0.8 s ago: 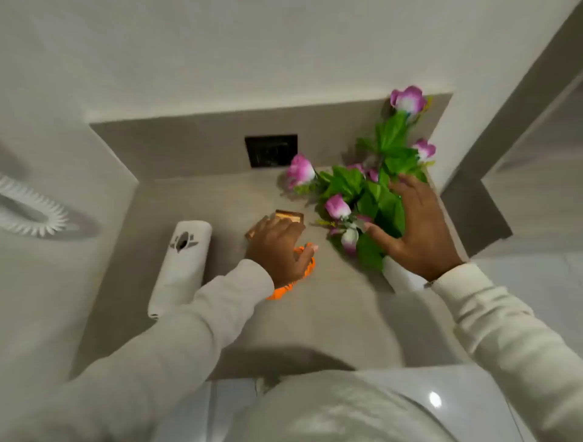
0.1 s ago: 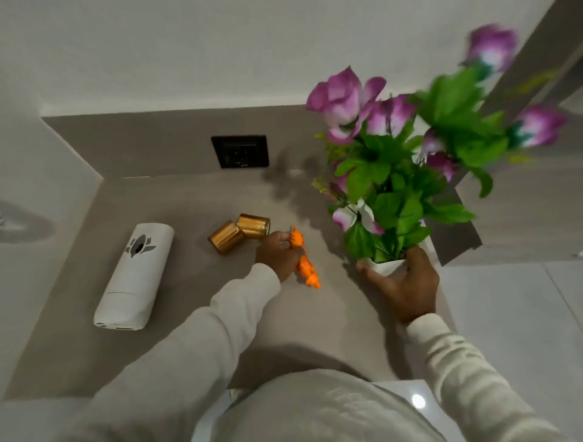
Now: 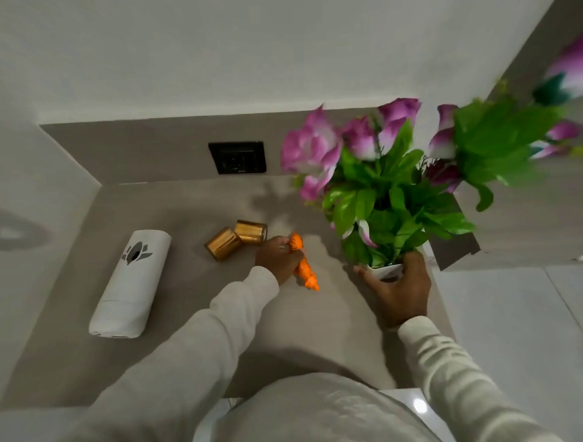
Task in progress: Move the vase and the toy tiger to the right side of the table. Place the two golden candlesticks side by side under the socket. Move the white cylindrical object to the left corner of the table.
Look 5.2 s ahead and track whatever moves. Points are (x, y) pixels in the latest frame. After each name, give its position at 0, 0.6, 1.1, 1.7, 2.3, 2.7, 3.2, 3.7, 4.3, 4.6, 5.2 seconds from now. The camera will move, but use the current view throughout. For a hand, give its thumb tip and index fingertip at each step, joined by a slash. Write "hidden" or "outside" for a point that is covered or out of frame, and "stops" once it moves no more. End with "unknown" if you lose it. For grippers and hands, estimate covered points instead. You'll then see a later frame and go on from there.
white vase with purple flowers: (396, 191) (395, 151) (381, 141) stops
orange toy tiger: (302, 262) (318, 210) (315, 193) stops
golden candle holder: (223, 243) (223, 243) (223, 238) (222, 230) (223, 206) (221, 182) stops
golden candle holder: (251, 231) (251, 231) (250, 227) (250, 221) (258, 203) (259, 180) stops
white cylindrical air freshener: (131, 283) (131, 283) (131, 283) (131, 283) (131, 283) (131, 283) (141, 285) (102, 236) (97, 199) (76, 169) (71, 162)
left hand: (304, 252)/(299, 245) (328, 209)/(322, 199) (279, 195)/(271, 185) (232, 243)/(224, 220) (235, 215)/(219, 195) (230, 193)/(214, 175) (156, 266)/(126, 257) (140, 240)/(79, 219) (133, 217)/(96, 217) (117, 188)/(80, 193) (141, 203)/(120, 199)
right hand: (355, 269)/(390, 266) (361, 204)/(385, 198) (349, 203)/(379, 184) (238, 236)/(253, 216) (246, 215)/(263, 196) (249, 194)/(274, 177) (177, 274)/(187, 241) (171, 275)/(176, 243) (166, 261)/(170, 229) (165, 257)/(170, 224) (199, 226)/(209, 206)

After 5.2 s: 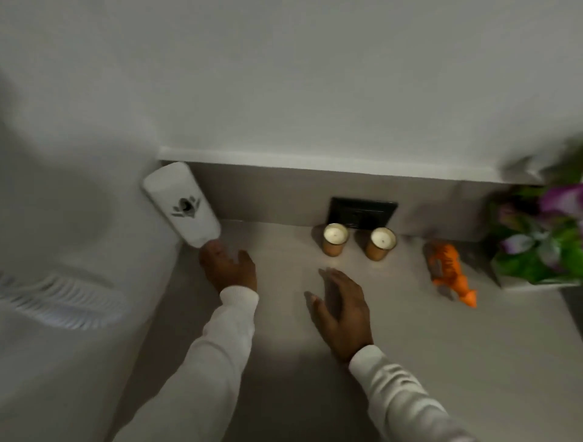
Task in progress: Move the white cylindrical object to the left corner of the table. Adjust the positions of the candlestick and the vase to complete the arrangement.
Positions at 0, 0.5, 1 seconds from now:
left hand: (243, 253)/(221, 245) (343, 246)/(325, 228) (361, 259)/(341, 236)
right hand: (314, 296)/(323, 271) (370, 249)/(388, 239) (420, 274)/(443, 261)

